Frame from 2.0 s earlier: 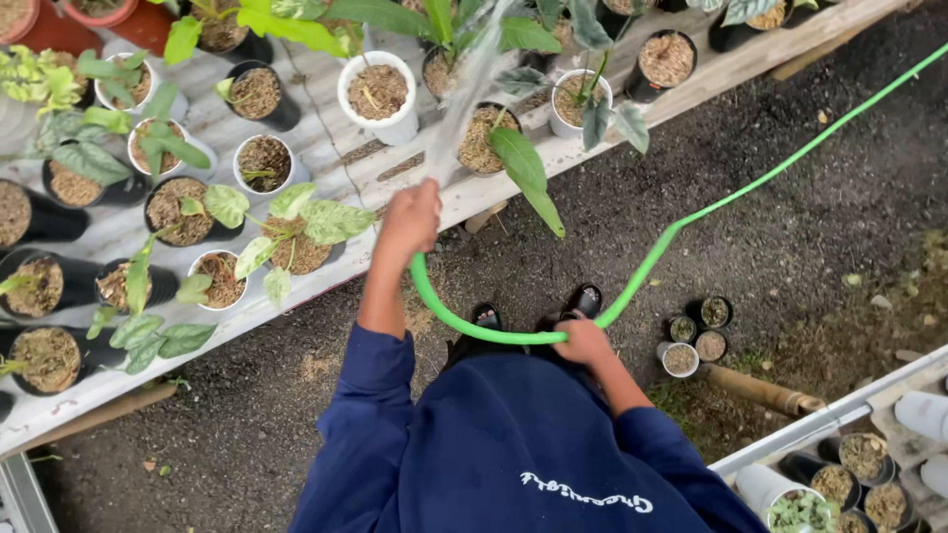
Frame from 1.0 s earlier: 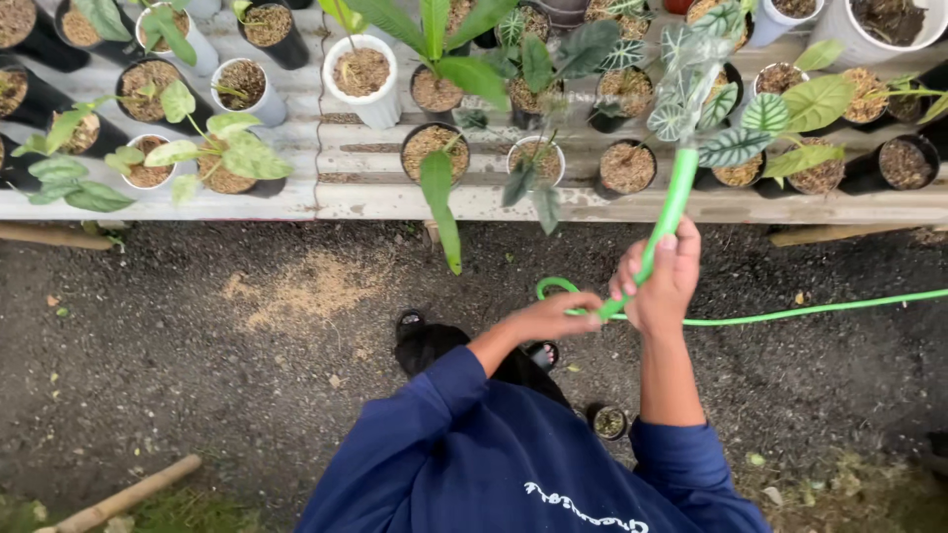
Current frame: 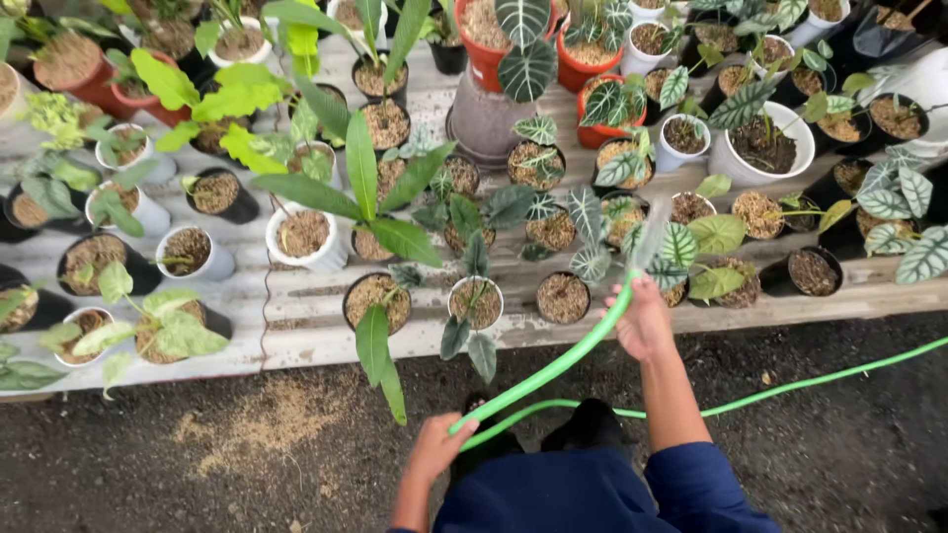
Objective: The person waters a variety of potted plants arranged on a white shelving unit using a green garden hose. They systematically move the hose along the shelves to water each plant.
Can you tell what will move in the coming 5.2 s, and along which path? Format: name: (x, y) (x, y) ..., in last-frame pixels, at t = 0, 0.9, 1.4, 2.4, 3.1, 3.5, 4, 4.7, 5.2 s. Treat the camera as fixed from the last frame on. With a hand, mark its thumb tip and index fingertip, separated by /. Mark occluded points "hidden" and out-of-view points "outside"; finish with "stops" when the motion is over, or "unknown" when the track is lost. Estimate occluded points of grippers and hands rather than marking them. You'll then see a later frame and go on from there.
green garden hose: (560, 364) (746, 343) (749, 311) (769, 284) (646, 452) (711, 411) (772, 370) (768, 331) (786, 330)
left hand: (478, 428)/(454, 447) (683, 392)/(660, 406) (688, 390)/(670, 405) (626, 408)/(622, 417) outside (603, 501)/(590, 515) (665, 449)/(642, 462) (679, 454)/(662, 470) (684, 435)/(665, 455)
right hand: (634, 285)/(632, 284) (736, 235)/(727, 214) (761, 202)/(762, 186) (857, 147)/(880, 127) (678, 299)/(680, 276) (760, 276)/(766, 257) (793, 229)/(797, 212) (792, 192)/(800, 175) (817, 186)/(826, 170)

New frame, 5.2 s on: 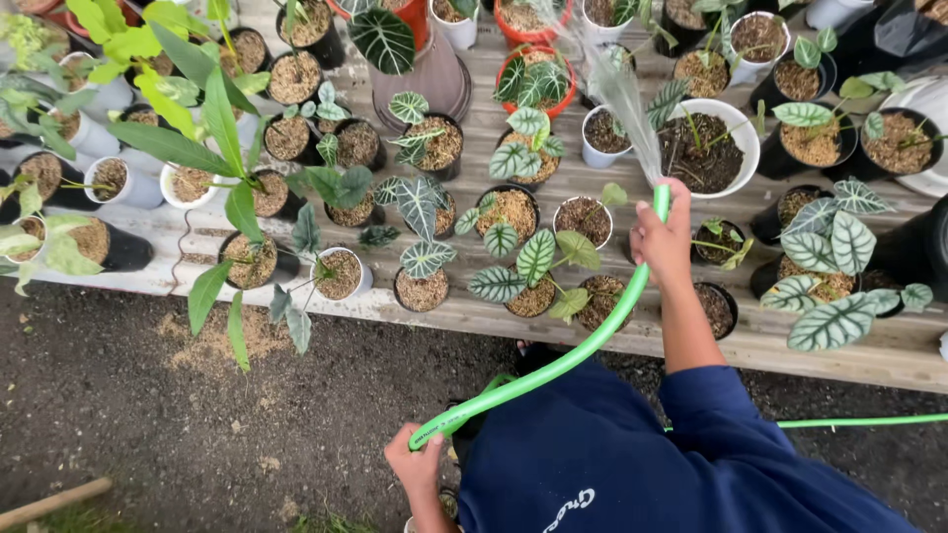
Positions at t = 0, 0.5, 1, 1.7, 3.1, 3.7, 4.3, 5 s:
green garden hose: (563, 364) (565, 366) (574, 383) (598, 375) (598, 395) (594, 378) stops
left hand: (440, 440)/(430, 453) (436, 436)/(428, 443) (435, 436)/(430, 439) (452, 416)/(441, 422) (444, 415)/(440, 417) (441, 413)/(437, 420) (448, 418)/(441, 423) (443, 425)/(433, 432)
right hand: (643, 214)/(655, 197) (649, 220)/(664, 200) (645, 237)/(652, 218) (706, 253)/(726, 239) (663, 255)/(671, 233) (686, 244)/(698, 227) (685, 252)/(700, 235) (675, 246)/(690, 229)

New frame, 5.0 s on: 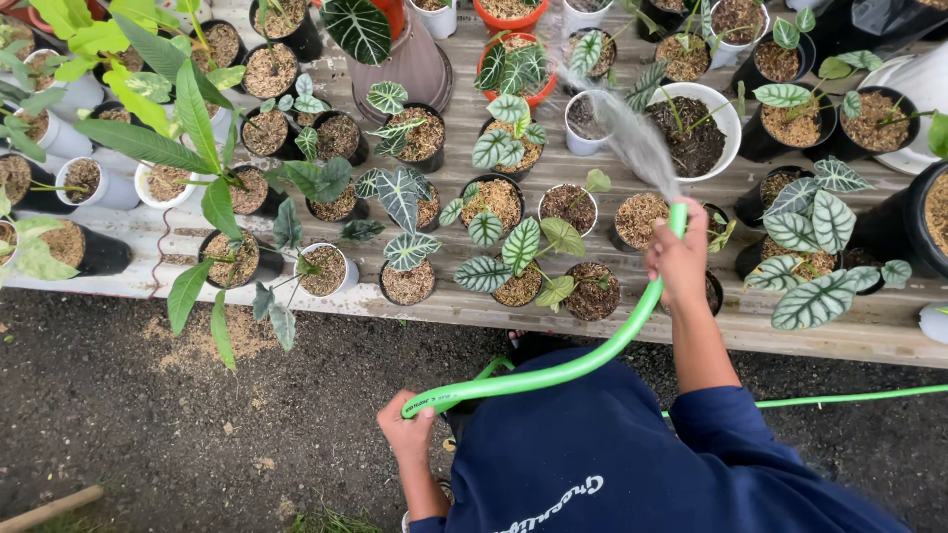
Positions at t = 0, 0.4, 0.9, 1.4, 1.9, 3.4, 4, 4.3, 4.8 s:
green garden hose: (578, 367) (583, 355) (576, 358) (546, 333) (538, 317) (521, 314) (521, 322) (508, 310) (509, 313)
left hand: (432, 416)/(422, 424) (433, 402)/(427, 412) (431, 412)/(421, 420) (423, 450)/(419, 461) (432, 449)/(426, 462) (438, 457)/(433, 477) (435, 464)/(434, 475) (435, 467)/(434, 479) (434, 469)/(434, 485)
right hand: (658, 228)/(672, 211) (681, 246)/(696, 232) (667, 236)/(684, 220) (597, 180)/(612, 158) (583, 155)/(597, 130) (550, 153)/(561, 125) (526, 144)/(530, 117) (506, 130)/(506, 103) (495, 139)/(494, 116)

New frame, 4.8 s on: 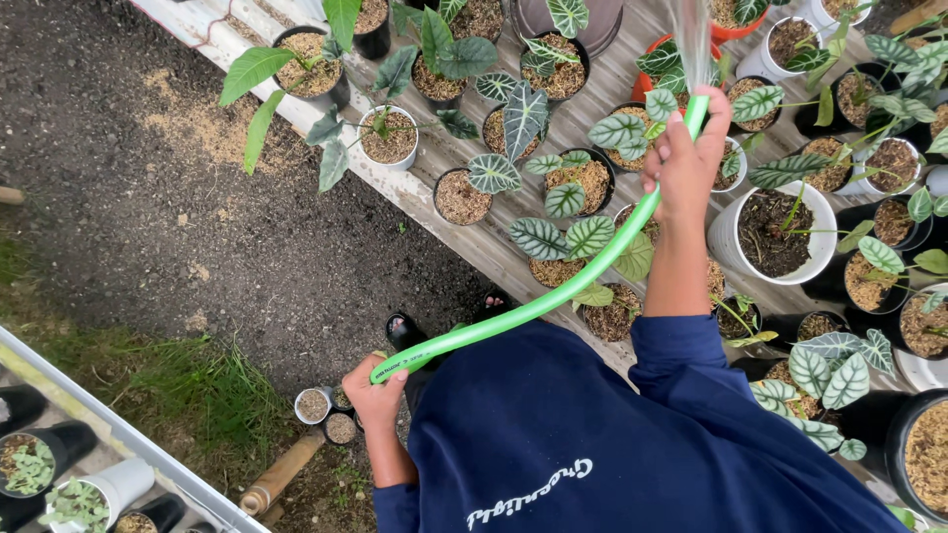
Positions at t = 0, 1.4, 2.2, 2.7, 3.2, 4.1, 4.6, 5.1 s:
green garden hose: (570, 289) (385, 257) (269, 209) (286, 181) (272, 66) outside (29, 46) (7, 99)
left hand: (406, 377)/(392, 389) (249, 281)/(237, 292) (105, 199)/(109, 220) (89, 160)/(119, 203) (94, 44)/(108, 91) outside outside outside
right hand: (676, 124)/(693, 102) (547, 165)/(561, 152) (428, 143)/(451, 123) (448, 123)/(457, 114) (417, 6)/outside outside (111, 50)/(123, 53) (103, 139)/(111, 147)

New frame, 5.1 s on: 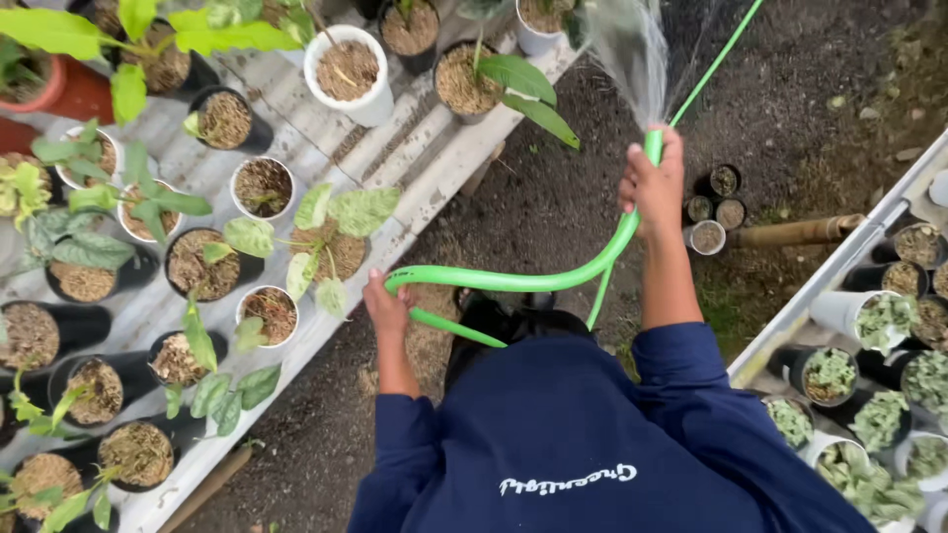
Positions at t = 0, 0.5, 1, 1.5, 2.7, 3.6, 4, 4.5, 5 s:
green garden hose: (563, 280) (527, 287) (547, 279) (549, 271) (621, 211) (633, 203) (649, 191) (668, 191) (662, 203)
left hand: (375, 275)/(406, 308) (354, 331)/(386, 358) (384, 339)/(409, 366) (381, 340)/(407, 359) (540, 342)/(540, 356) (541, 340)/(535, 351) (558, 323)/(550, 341) (573, 313)/(561, 334) (566, 327)/(557, 344)
right hand: (636, 154)/(651, 138) (591, 167)/(605, 146) (662, 140)/(684, 117) (624, 138)/(637, 116) (639, 71)/(645, 48) (640, 44)/(644, 16) (684, 33)/(697, 8) (713, 47)/(729, 22) (686, 46)/(695, 18)

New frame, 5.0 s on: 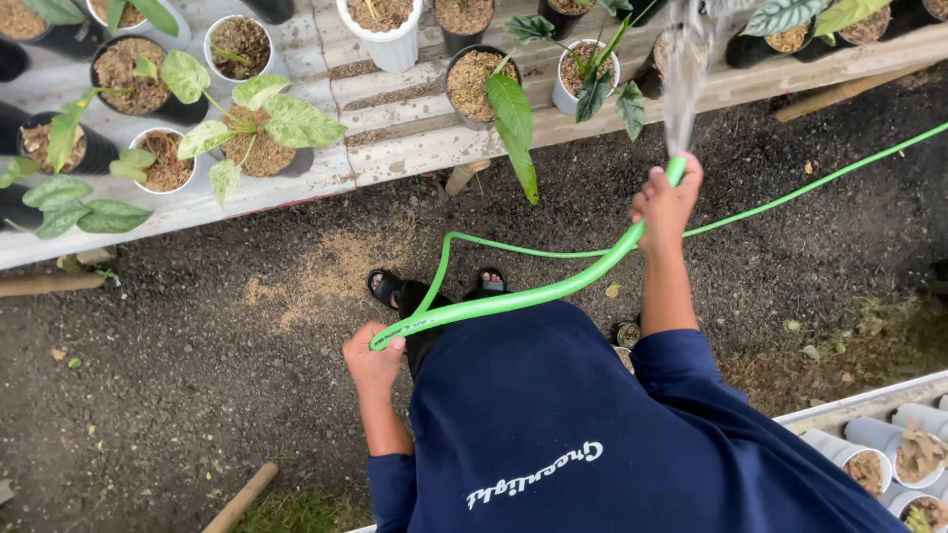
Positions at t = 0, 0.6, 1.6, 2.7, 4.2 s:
green garden hose: (555, 292) (511, 321) (401, 299) (326, 308) (333, 249)
left hand: (407, 341)/(394, 352) (374, 379)/(375, 376) (295, 341)/(272, 345) (241, 354)/(217, 350) (236, 306)/(223, 315)
right hand: (661, 176)/(681, 158) (552, 189)/(560, 169) (477, 195)/(495, 183) (388, 172)/(402, 152) (389, 119)/(397, 99)

